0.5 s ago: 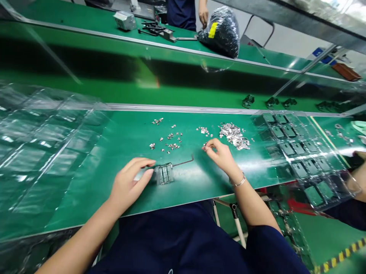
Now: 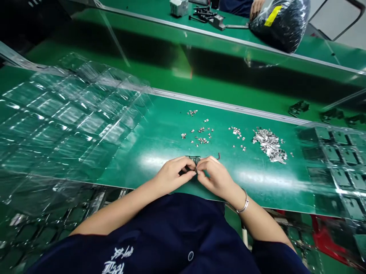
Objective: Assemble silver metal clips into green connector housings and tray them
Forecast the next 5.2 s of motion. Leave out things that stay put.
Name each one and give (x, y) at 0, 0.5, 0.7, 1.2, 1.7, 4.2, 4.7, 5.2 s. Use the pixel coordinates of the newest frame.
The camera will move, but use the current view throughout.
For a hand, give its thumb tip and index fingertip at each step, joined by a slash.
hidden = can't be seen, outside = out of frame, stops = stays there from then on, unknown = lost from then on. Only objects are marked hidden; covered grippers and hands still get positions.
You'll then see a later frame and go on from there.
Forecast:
empty clear plastic tray: (69, 126) (69, 126) (69, 126) (69, 126) (69, 126) (52, 101) (253, 58) (275, 65)
left hand: (193, 170)/(194, 173) (189, 167)/(189, 169) (188, 163)/(190, 163) (188, 161)/(193, 157) (189, 160)/(194, 156) unknown
right hand: (199, 170)/(198, 173) (192, 169)/(191, 169) (195, 163)/(194, 166) (194, 158)/(193, 160) (194, 158)/(193, 160) (132, 107)/(124, 109) (261, 66)/(261, 65) (212, 137)/(205, 110)

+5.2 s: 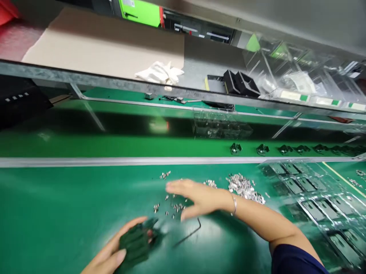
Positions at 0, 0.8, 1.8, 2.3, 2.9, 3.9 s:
green connector housing: (137, 244) (162, 261) (162, 261) (165, 248) (160, 266) (165, 259)
left hand: (133, 249)/(150, 221) (162, 180)/(167, 178) outside (168, 262)/(169, 229) outside/(167, 248) (165, 255)/(172, 237)
right hand: (183, 207)/(171, 181) (181, 239)/(177, 229) outside (178, 259)/(179, 263) (172, 259)/(171, 264) (174, 251)/(172, 256)

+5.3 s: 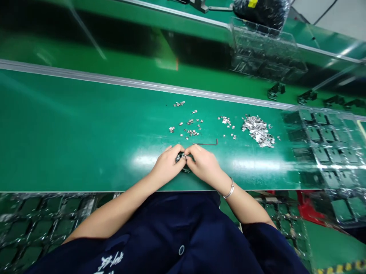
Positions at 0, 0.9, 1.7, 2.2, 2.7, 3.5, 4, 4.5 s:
green connector housing: (183, 161) (184, 164) (185, 163) (184, 167) (183, 165) (183, 154) stops
left hand: (183, 157)/(185, 156) (183, 171)/(184, 153) (187, 169)/(187, 155) (183, 157)/(185, 158) (181, 154)/(182, 156) (179, 163)/(180, 142) stops
right hand: (190, 157)/(186, 156) (225, 136)/(223, 139) (194, 156)/(192, 157) (190, 158)/(188, 161) (189, 154)/(187, 158) (195, 149)/(193, 152) (197, 153)/(194, 155) (197, 153)/(195, 156)

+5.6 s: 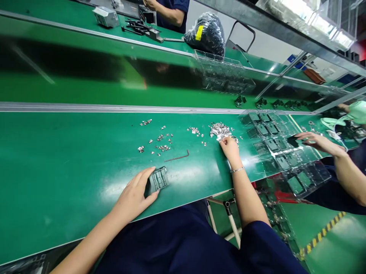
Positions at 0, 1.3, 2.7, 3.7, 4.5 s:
left hand: (155, 188)/(155, 168) (178, 148)/(181, 144) (152, 171)/(153, 178) (155, 176)/(162, 169) (157, 171)/(156, 167)
right hand: (223, 141)/(223, 143) (196, 143)/(196, 144) (158, 172)/(146, 170) (159, 172)/(158, 173) (163, 166)/(162, 163)

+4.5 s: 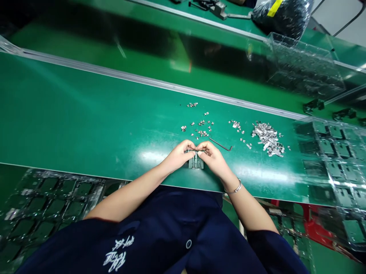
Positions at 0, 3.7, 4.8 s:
clear tray of green housings: (49, 207) hidden (41, 111)
right hand: (201, 150)/(201, 147) (180, 164)/(172, 162) (199, 158)/(193, 139)

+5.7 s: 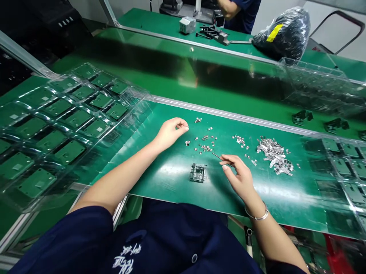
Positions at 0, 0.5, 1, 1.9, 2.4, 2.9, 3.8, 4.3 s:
left hand: (188, 131)/(188, 131) (197, 192)/(195, 194) (198, 180)/(202, 166) (195, 187)/(203, 170) (197, 176)/(204, 167) (197, 171)/(202, 166) stops
right hand: (223, 167)/(220, 158) (200, 195)/(199, 197) (207, 177)/(205, 178) (205, 176)/(203, 178) (204, 173)/(203, 175) (203, 174)/(202, 175) (204, 173)/(200, 170) (208, 168)/(204, 165)

